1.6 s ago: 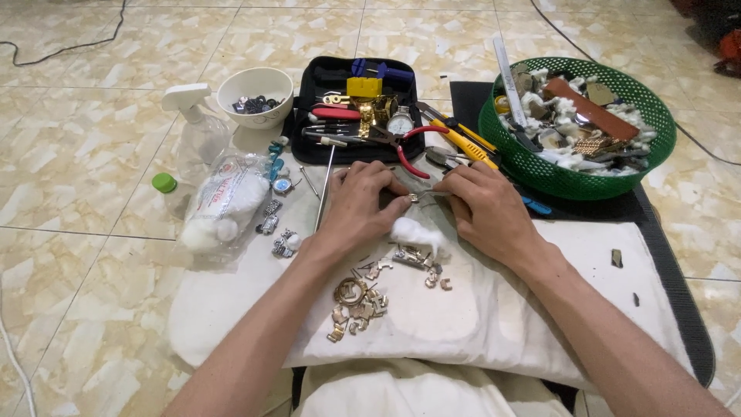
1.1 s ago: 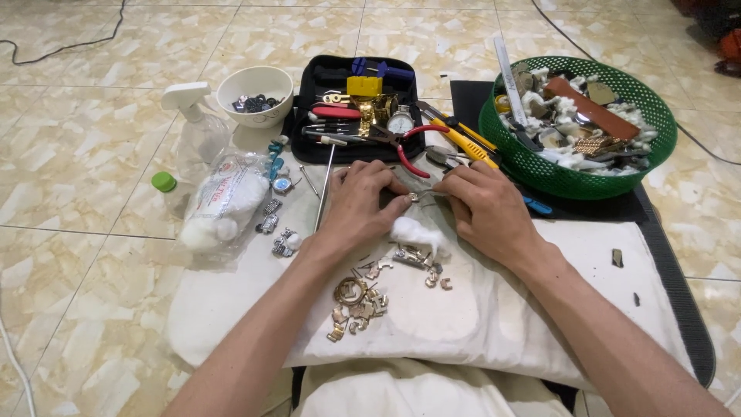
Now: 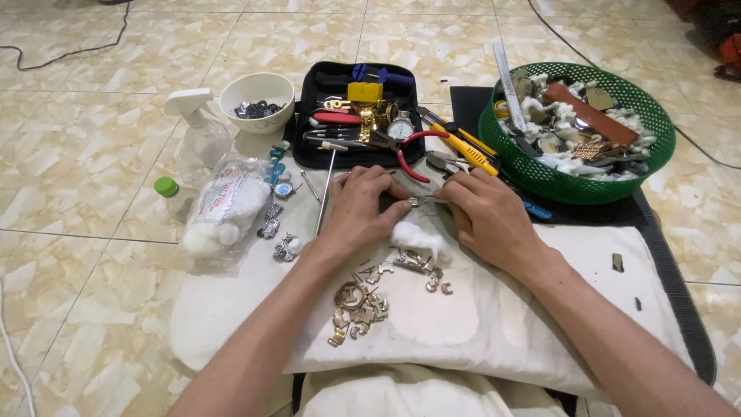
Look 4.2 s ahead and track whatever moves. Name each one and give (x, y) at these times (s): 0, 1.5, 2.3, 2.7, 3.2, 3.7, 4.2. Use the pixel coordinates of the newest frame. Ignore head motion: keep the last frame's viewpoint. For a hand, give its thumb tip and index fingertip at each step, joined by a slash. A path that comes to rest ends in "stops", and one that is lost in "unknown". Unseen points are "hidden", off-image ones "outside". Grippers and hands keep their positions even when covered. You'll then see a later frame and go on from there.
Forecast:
right hand: (449, 198)/(442, 205) (443, 198)/(435, 200) (429, 195)/(424, 187) (435, 207)/(438, 200) (435, 203)/(434, 198) (434, 201)/(431, 194) (437, 205)/(431, 200)

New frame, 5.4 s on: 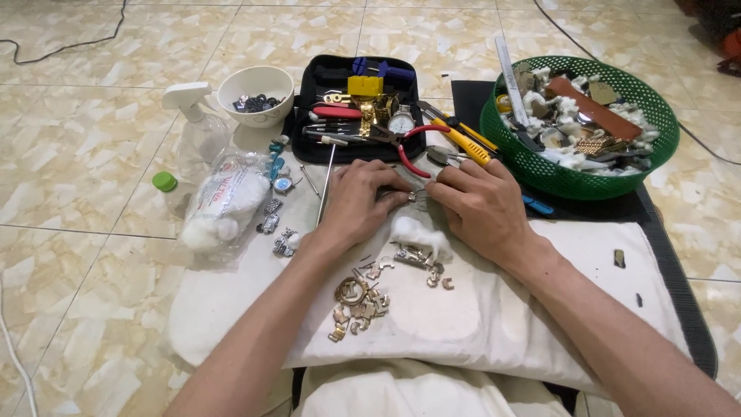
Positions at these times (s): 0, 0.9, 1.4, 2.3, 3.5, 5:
right hand: (435, 200)/(430, 199) (443, 194)/(439, 189) (435, 197)/(431, 180) (435, 190)/(437, 193) stops

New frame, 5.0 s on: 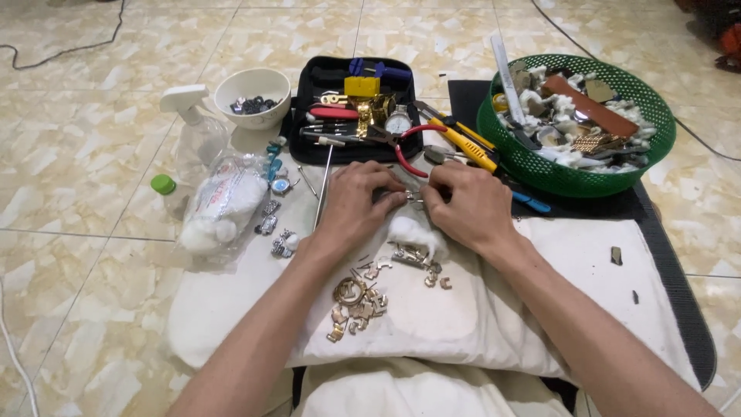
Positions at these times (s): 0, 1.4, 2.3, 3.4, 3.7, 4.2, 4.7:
metal tweezers: (423, 197) (419, 199) (441, 182) (450, 180) (455, 182) stops
left hand: (405, 199)/(403, 196) (401, 202)/(401, 199) (409, 204)/(404, 196) (351, 175)/(351, 171) (320, 175)/(317, 172) (309, 176)/(295, 166) (307, 174)/(290, 164)
right hand: (430, 188)/(434, 197) (427, 196)/(426, 202) (438, 186)/(449, 174) (458, 180)/(453, 176) (463, 181)/(457, 171) stops

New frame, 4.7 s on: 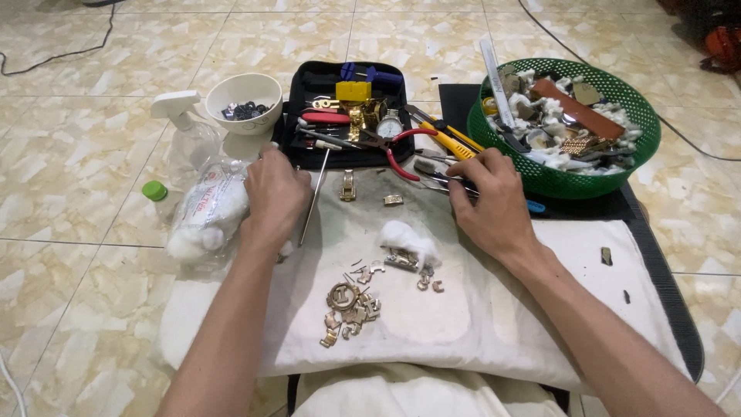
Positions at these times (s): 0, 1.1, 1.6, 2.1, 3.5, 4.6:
small watchmaker's hammer: (317, 185) (317, 185) (325, 162) (366, 163) (428, 181) (430, 180)
metal tweezers: (447, 184) (447, 188) (441, 174) (452, 170) hidden hidden
left hand: (299, 176)/(282, 166) (375, 164)/(377, 153) (323, 166)/(316, 151) (369, 146)/(361, 136) (392, 174)/(395, 158) (397, 174)/(396, 166)
right hand: (455, 184)/(449, 176) (456, 196)/(450, 178) (446, 175)/(448, 171) (415, 201)/(403, 194) (446, 193)/(439, 186) (448, 192)/(441, 187)

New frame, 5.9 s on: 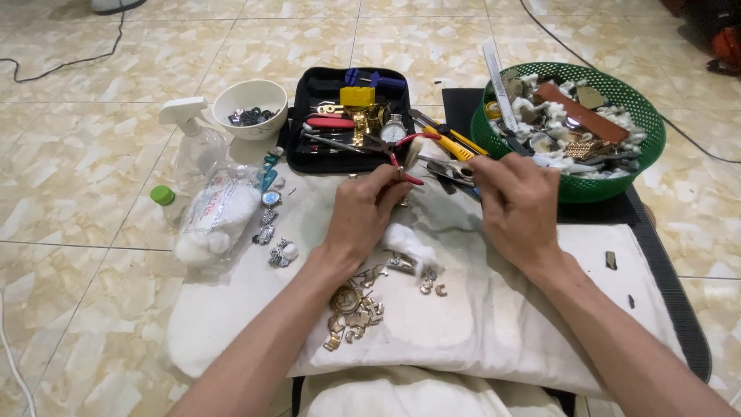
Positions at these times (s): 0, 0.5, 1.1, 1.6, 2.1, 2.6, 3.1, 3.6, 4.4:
small watchmaker's hammer: (449, 164) (460, 156) (446, 167) (469, 155) (461, 156) (457, 159) (453, 157) (446, 167) (444, 168)
right hand: (481, 168)/(465, 159) (489, 164)/(472, 152) (468, 175)/(457, 169) (489, 166)/(474, 156) (485, 169)/(472, 158) (479, 170)/(468, 161) (478, 172)/(461, 155) (476, 179)/(461, 172) (474, 180)/(456, 174)

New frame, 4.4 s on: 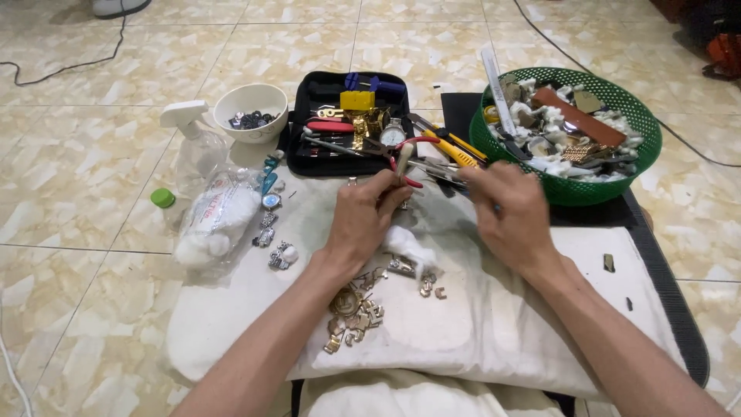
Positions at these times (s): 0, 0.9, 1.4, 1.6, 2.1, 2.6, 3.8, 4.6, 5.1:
small watchmaker's hammer: (443, 170) (443, 170) (448, 169) (445, 166) (465, 152) (461, 157) (460, 156) (457, 164) (445, 175)
thin metal pin punch: (401, 182) (400, 183) (402, 182) (402, 181) (387, 175) (389, 174) (392, 176) (403, 180) (401, 182)
right hand: (474, 183)/(456, 176) (478, 182)/(455, 174) (481, 179)/(463, 172) (480, 178)/(461, 168) (494, 167)/(476, 152) (488, 172)/(470, 157) (486, 171)/(471, 157) (489, 173)/(473, 168) (475, 178)/(463, 175)

